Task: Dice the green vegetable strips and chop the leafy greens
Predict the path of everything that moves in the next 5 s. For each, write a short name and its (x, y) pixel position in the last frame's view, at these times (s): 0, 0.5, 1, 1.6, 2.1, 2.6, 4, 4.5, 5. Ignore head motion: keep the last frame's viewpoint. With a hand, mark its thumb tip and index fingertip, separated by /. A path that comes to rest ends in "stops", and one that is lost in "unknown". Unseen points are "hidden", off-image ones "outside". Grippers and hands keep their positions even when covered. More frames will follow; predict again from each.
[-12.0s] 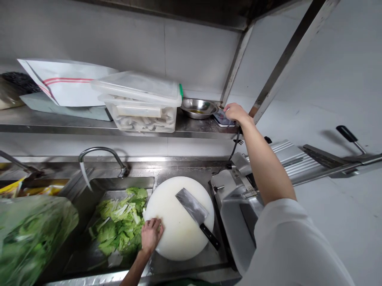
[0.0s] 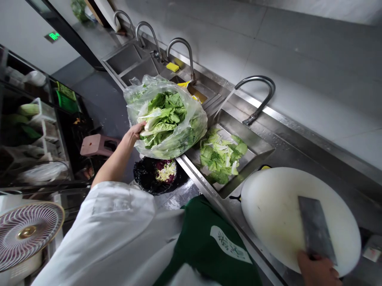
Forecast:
black-handled cleaver: hidden hidden hidden outside outside outside outside (375, 277) (368, 270)
bunch of leafy greens: hidden (156, 111) (199, 92) (302, 200) (317, 217) (305, 212) (296, 207) (291, 207) (294, 213)

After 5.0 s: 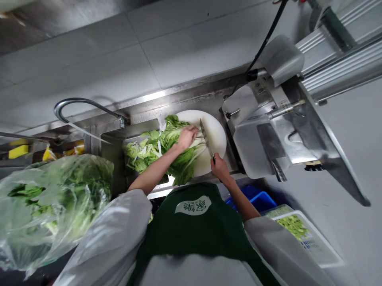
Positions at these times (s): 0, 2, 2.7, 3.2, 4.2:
left hand: (196, 132)/(197, 127) (198, 140)/(197, 141) (203, 137)/(205, 136) (198, 140)/(194, 133) unknown

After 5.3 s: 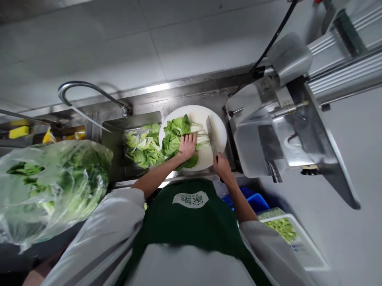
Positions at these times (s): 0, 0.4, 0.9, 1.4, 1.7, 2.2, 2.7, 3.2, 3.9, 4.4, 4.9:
black-handled cleaver: (212, 138) (209, 138) (208, 137) (209, 136) (210, 135) (207, 134) (208, 133) (207, 133) (204, 130) (199, 123) (203, 121)
bunch of leafy greens: (183, 141) (185, 146) (184, 147) (186, 151) (185, 149) (183, 147) (184, 145) (181, 139) (181, 141) (180, 140) (182, 142)
left hand: (197, 151)/(195, 133) (198, 128)/(196, 125) (192, 133)/(191, 128) (207, 139)/(197, 126) (206, 157)/(199, 134) (202, 146)/(204, 137) (204, 150)/(203, 136) (193, 145)/(191, 122) (195, 144)/(191, 124) (196, 144)/(192, 124) (177, 122)/(175, 122)
right hand: (214, 158)/(215, 157) (215, 157)/(215, 157) (215, 157)/(215, 157) (214, 156)/(214, 156) (215, 155)/(215, 156) (212, 156)/(212, 155) (214, 154)/(214, 153) (214, 154)/(213, 153) (213, 150)/(214, 151) (206, 140)/(207, 141) (208, 138)/(209, 140)

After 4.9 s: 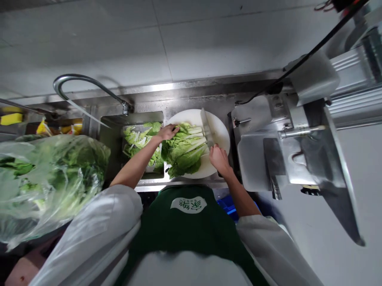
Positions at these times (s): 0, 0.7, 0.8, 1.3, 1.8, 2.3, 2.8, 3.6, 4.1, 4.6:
black-handled cleaver: (207, 129) (181, 132) (182, 132) (194, 154) (193, 155) (193, 152) (186, 145) (229, 154) (229, 157) (228, 161)
bunch of leafy greens: (183, 148) (184, 153) (183, 153) (184, 156) (183, 153) (186, 150) (188, 148) (197, 149) (192, 153) (202, 158)
left hand: (180, 127)/(178, 126) (175, 135)/(174, 132) (174, 134)/(173, 132) (196, 171)/(184, 152) (172, 161)/(170, 148) (167, 151)/(161, 140) (176, 165)/(180, 156) (201, 143)/(194, 123) (176, 141)/(167, 127) (205, 158)/(197, 143)
right hand: (211, 149)/(211, 150) (189, 149)/(190, 148) (190, 149)/(192, 150) (205, 175)/(206, 175) (203, 173)/(205, 174) (203, 172)/(205, 172) (196, 162)/(197, 163) (229, 175)/(228, 176) (229, 177)/(227, 178) (228, 179)/(227, 180)

